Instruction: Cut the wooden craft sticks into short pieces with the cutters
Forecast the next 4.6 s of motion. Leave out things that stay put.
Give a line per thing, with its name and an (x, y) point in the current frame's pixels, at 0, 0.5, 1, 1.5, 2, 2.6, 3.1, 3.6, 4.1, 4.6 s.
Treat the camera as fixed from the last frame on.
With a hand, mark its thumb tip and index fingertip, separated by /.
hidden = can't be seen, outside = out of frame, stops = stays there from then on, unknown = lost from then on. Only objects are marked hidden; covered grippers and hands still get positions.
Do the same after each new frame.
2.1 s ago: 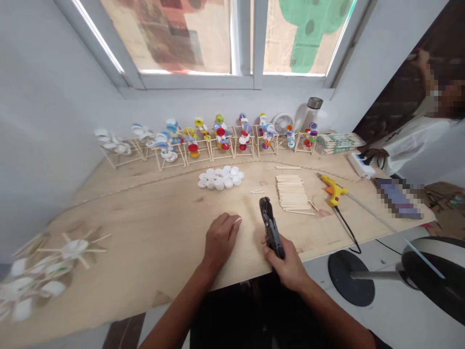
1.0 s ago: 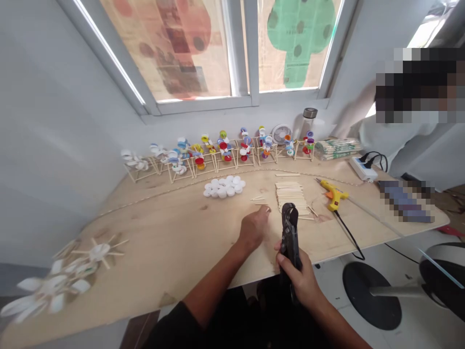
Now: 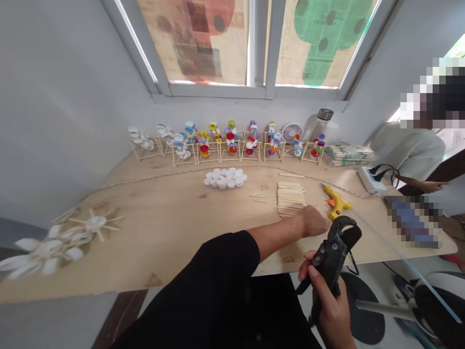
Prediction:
black hand cutters: (331, 260) (318, 255) (316, 258) (318, 263) (285, 236) (269, 226) (267, 223) (268, 223) (270, 224) (272, 225)
long wooden craft stick: (295, 224) (295, 224) (295, 224) (295, 224) (254, 251) (246, 251) (241, 248) (242, 247) (243, 249) (246, 245)
left hand: (326, 225)/(320, 227) (265, 197)/(269, 196) (275, 215)/(274, 212) (285, 230)/(286, 228) (257, 255)/(251, 258) (243, 248)/(243, 263) (243, 245)/(248, 265) (246, 244)/(243, 266) (246, 245)/(246, 267) (245, 247)/(249, 261)
right hand: (312, 267)/(307, 261) (301, 263)/(294, 260) (299, 266)/(294, 264) (302, 272)/(296, 270) (270, 251)/(269, 244) (252, 242)/(255, 238) (249, 238)/(252, 236) (249, 240)/(253, 235) (248, 240)/(254, 234) (249, 240)/(257, 234)

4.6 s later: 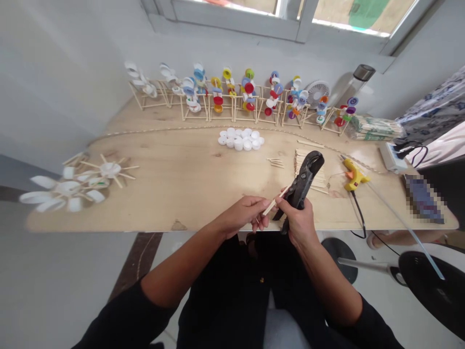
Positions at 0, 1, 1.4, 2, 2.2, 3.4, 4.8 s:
black hand cutters: (301, 186) (302, 187) (300, 186) (284, 203) (275, 208) (267, 206) (265, 199)
long wooden craft stick: (275, 202) (276, 201) (274, 200) (253, 173) (254, 181) (263, 183) (263, 177)
left hand: (273, 203)/(274, 217) (277, 208)/(274, 215) (273, 207)/(272, 214) (244, 189)/(245, 195) (246, 192)/(245, 201) (248, 191)/(247, 199) (248, 181)/(242, 191)
right hand: (277, 197)/(282, 193) (278, 197)/(282, 194) (278, 197)/(282, 193) (274, 221)/(271, 213) (265, 227)/(263, 216) (260, 223)/(258, 219) (260, 215)/(261, 218)

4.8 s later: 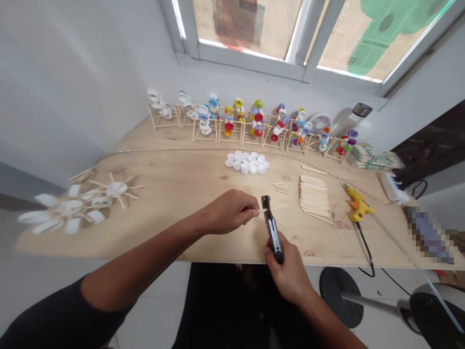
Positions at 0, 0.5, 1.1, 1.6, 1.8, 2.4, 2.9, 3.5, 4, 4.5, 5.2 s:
black hand cutters: (272, 231) (275, 227) (279, 233) (278, 236) (278, 237) (277, 237) (274, 235) (278, 233) (277, 236) (275, 238) (277, 242)
long wooden craft stick: (272, 208) (278, 205) (284, 210) (282, 214) (282, 215) (282, 215) (277, 214) (279, 210) (280, 215) (280, 216) (285, 219)
left hand: (258, 213)/(251, 223) (261, 214)/(265, 211) (267, 216)/(270, 216) (265, 220)/(270, 220) (264, 222)/(269, 220) (264, 223)/(269, 222) (262, 221)/(267, 220) (261, 215)/(264, 217) (262, 222)/(268, 218) (262, 223)/(267, 221) (266, 227)/(270, 223)
right hand: (266, 248)/(268, 252) (269, 243)/(270, 245) (272, 251)/(273, 252) (271, 257)/(270, 254) (270, 258)/(270, 254) (270, 258)/(271, 258) (268, 253)/(269, 256) (270, 252)/(271, 252) (268, 257)/(269, 255) (268, 261)/(269, 255) (271, 265)/(271, 256)

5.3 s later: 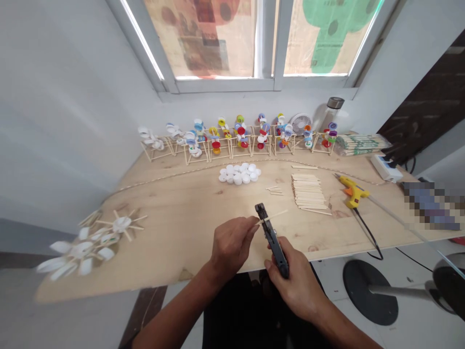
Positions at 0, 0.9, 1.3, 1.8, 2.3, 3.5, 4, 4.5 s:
left hand: (255, 228)/(259, 224) (254, 225)/(261, 222) (254, 223)/(259, 219) (256, 221)/(260, 224) (256, 222)/(258, 233) (255, 225)/(260, 230) (253, 228)/(258, 224) (255, 225)/(256, 236)
right hand: (270, 263)/(269, 254) (270, 255)/(271, 254) (268, 250)/(271, 253) (269, 252)/(270, 251) (270, 256)/(272, 254) stops

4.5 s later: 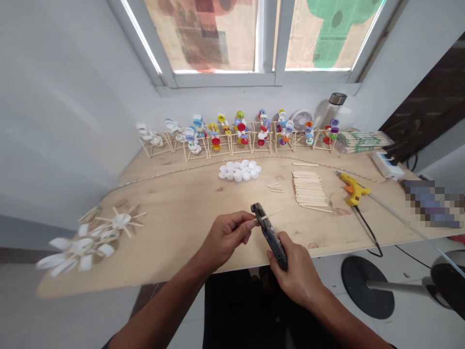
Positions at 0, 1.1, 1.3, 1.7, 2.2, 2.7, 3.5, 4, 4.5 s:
black hand cutters: (270, 238) (272, 237) (271, 233) (272, 235) (272, 236) (272, 234) (271, 233) (269, 230) (268, 222)
long wooden craft stick: (267, 215) (268, 215) (269, 213) (269, 214) (269, 215) (269, 213) (269, 213) (267, 211) (280, 212)
left hand: (256, 222)/(257, 234) (258, 223)/(262, 231) (255, 225)/(260, 217) (257, 225)/(262, 222) (258, 224)/(259, 235) (257, 224)/(262, 222) (256, 224)/(260, 219) (256, 221)/(259, 219) (249, 218)/(251, 212)
right hand: (272, 254)/(274, 254) (273, 254)/(276, 254) (272, 251)/(275, 254) (272, 256)/(273, 252) (273, 255)/(276, 255) (272, 254)/(274, 251) (271, 252)/(276, 253) (270, 248)/(272, 248) (267, 241)/(269, 241)

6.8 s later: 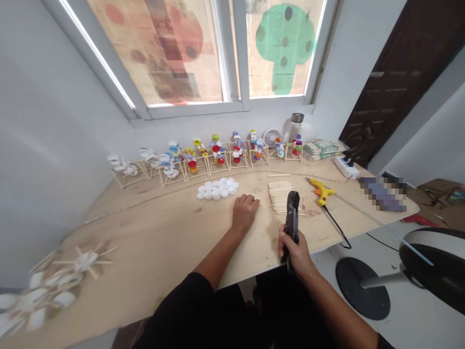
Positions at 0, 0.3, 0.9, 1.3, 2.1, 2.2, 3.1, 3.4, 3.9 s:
left hand: (258, 204)/(259, 206) (259, 209)/(259, 212) (251, 199)/(253, 200) (247, 196)/(249, 196) (250, 198)/(252, 196) (249, 198)/(251, 196) (256, 201)/(258, 202) stops

